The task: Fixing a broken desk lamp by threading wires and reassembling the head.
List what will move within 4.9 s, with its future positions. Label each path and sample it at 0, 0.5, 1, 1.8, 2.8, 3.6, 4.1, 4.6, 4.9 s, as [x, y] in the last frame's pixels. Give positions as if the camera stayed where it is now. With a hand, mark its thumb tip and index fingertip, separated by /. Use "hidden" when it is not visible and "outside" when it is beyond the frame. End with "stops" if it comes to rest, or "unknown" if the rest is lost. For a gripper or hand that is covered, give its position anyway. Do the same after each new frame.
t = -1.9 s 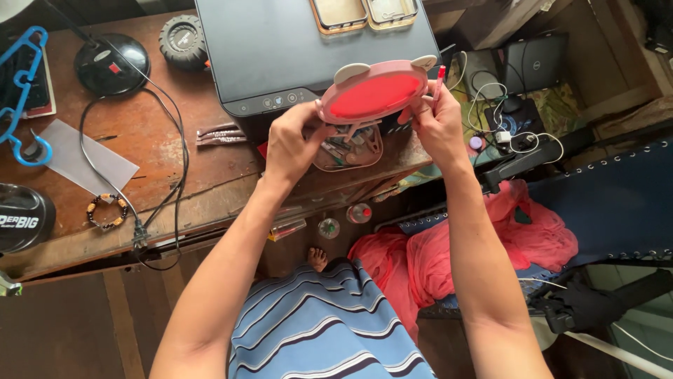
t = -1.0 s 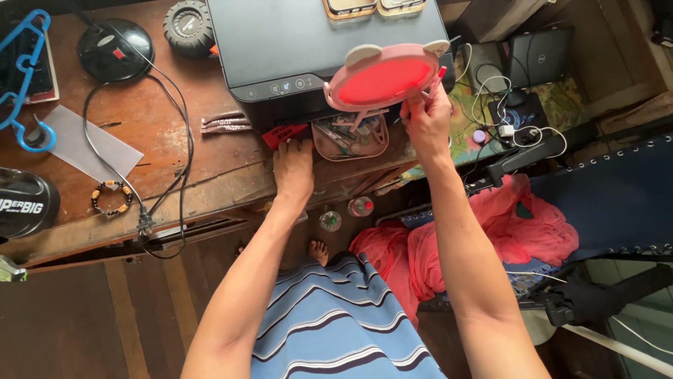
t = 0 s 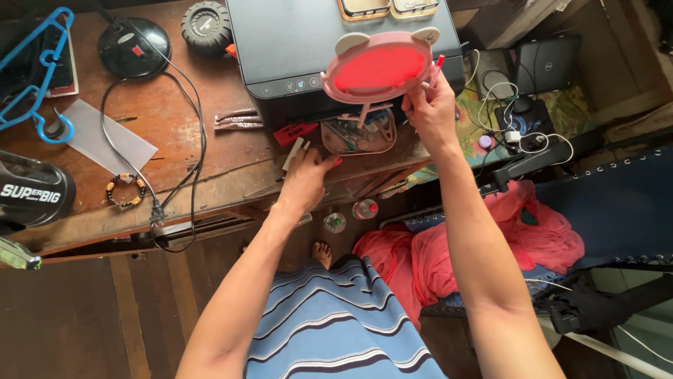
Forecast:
thin pink pen with red tip: [436, 71] [424, 119] [404, 129] [439, 128] stops
red-capped pen: [332, 163] [336, 166] [341, 166] [351, 148] [345, 152] [364, 148] [365, 144] [367, 150] [364, 154]
left hand: [315, 176]/[339, 157] [318, 179]/[337, 158] [323, 181]/[340, 161] [339, 154]/[342, 150] [340, 164]/[337, 150] [349, 162]/[352, 149] [344, 161]/[355, 150] [345, 162]/[341, 153] [343, 164]/[339, 153]
right hand: [409, 77]/[410, 71] [406, 132]/[416, 135] [390, 146]/[395, 145] [363, 168]/[361, 161] [364, 161]/[351, 150] [378, 152]/[379, 144] [375, 153]/[377, 130] [380, 156]/[373, 140] [378, 158]/[374, 146]

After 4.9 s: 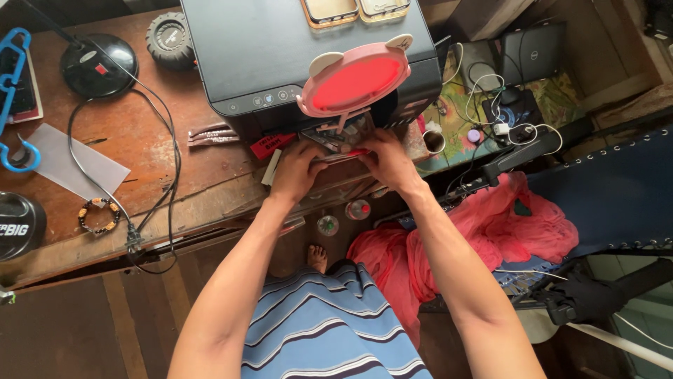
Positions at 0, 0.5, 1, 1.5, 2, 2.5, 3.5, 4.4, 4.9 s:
pink cat-ear mirror with tray base: [355, 82] [355, 82] [354, 81] [363, 94] stops
red-capped pen: [347, 155] [347, 163] [343, 165] [345, 171] [340, 172] [330, 170] stops
right hand: [361, 158]/[356, 146] [364, 139]/[363, 129] [367, 149]/[364, 117] [366, 153]/[367, 134] [362, 154]/[364, 145] [336, 158]/[337, 146] [337, 166]/[342, 162] [339, 169]/[337, 150] [338, 157]/[339, 150]

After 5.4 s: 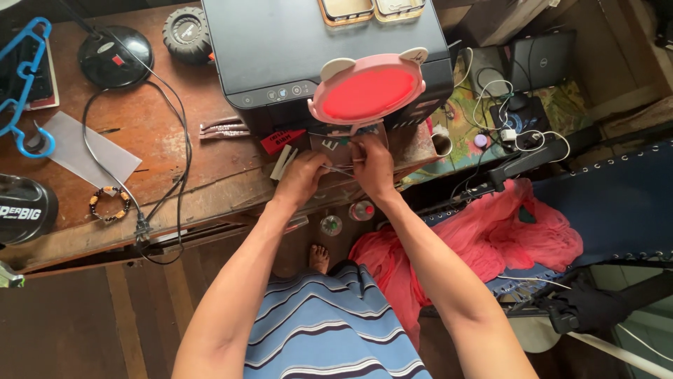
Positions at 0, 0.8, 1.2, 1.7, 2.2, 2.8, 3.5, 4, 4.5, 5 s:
pink cat-ear mirror with tray base: [368, 92] [370, 91] [372, 89] [373, 89] [373, 88] [371, 76] [355, 78] stops
red-capped pen: [341, 169] [356, 154] [356, 153] [357, 151] [358, 139] stops
pair of white strips: [284, 163] [284, 163] [284, 163] [284, 163] [284, 163] [284, 163] [284, 163] [284, 163] [275, 170] [250, 139]
left hand: [327, 170]/[327, 164] [336, 160]/[332, 153] [338, 162]/[329, 152] [332, 165]/[326, 149] [321, 164]/[324, 160] [316, 157]/[315, 152] [262, 153]/[272, 145] [264, 151]/[266, 147] [274, 173]/[271, 157] [247, 146]/[233, 131]
right hand: [353, 143]/[354, 138] [376, 147]/[376, 135] [371, 150]/[377, 130] [375, 144]/[380, 133] [364, 164]/[376, 158] [358, 158]/[368, 147] [301, 163]/[297, 153] [296, 169]/[279, 153] [288, 162]/[279, 155] [267, 134]/[260, 116]

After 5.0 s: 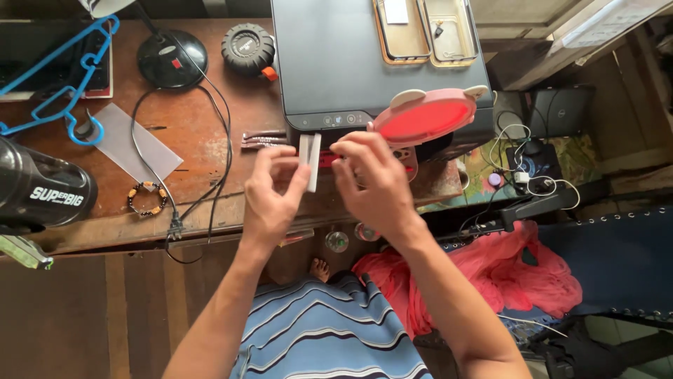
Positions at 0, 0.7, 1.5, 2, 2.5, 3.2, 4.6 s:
pair of white strips: [309, 161] [410, 32] [407, 39] [425, 26] stops
left hand: [306, 168]/[293, 152] [412, 24]/[395, 28] [406, 31]/[396, 33] [349, 43]/[344, 46] [211, 191]/[210, 192] [168, 222]/[163, 218] [231, 191]/[234, 184]
right hand: [335, 162]/[336, 146] [417, 30]/[420, 30] [418, 35]/[414, 29] [359, 52]/[370, 53] [238, 194]/[246, 188] [176, 207]/[172, 194] [296, 147]/[286, 132]

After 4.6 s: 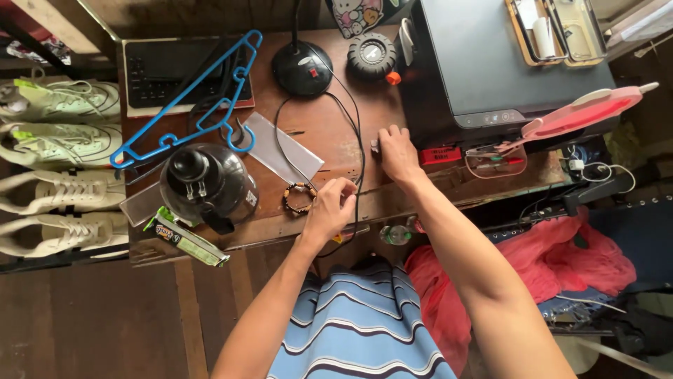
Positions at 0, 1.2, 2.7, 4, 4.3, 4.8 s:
bunch of brown coffee sachets: [376, 146] [482, 132] [654, 50] [592, 94] [590, 92] [584, 92]
left hand: [352, 196]/[353, 189] [463, 138]/[463, 126] [622, 46]/[611, 43] [567, 99]/[569, 87] [567, 99]/[568, 87] [564, 97]/[562, 84]
right hand: [391, 152]/[382, 138] [479, 137]/[500, 116] [669, 72]/[661, 51] [611, 106]/[616, 88] [612, 100]/[617, 85] [610, 96]/[616, 84]

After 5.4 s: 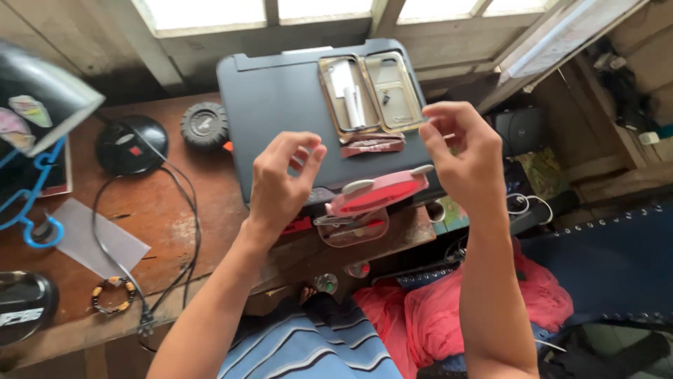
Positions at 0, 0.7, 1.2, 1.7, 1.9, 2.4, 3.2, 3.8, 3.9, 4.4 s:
black gooseneck desk lamp: [131, 146] [131, 146] [131, 146] [131, 146] [131, 146] [100, 149] [95, 214] [154, 211] [144, 225] [156, 312]
left hand: [322, 148]/[315, 141] [147, 236]/[147, 230] [118, 250]/[119, 244] [108, 226]/[112, 220] [101, 227]/[105, 223] [102, 236]/[105, 226] [143, 285]/[157, 275] [96, 295]/[100, 284] [91, 317]/[88, 308] outside
right hand: [422, 127]/[425, 111] [189, 240]/[197, 229] [176, 209]/[181, 184] [75, 126]/[101, 126] [65, 97]/[90, 103] [55, 90]/[54, 91] [20, 161]/[14, 161] [109, 182]/[91, 183] [76, 206]/[56, 205] [99, 288]/[82, 284]

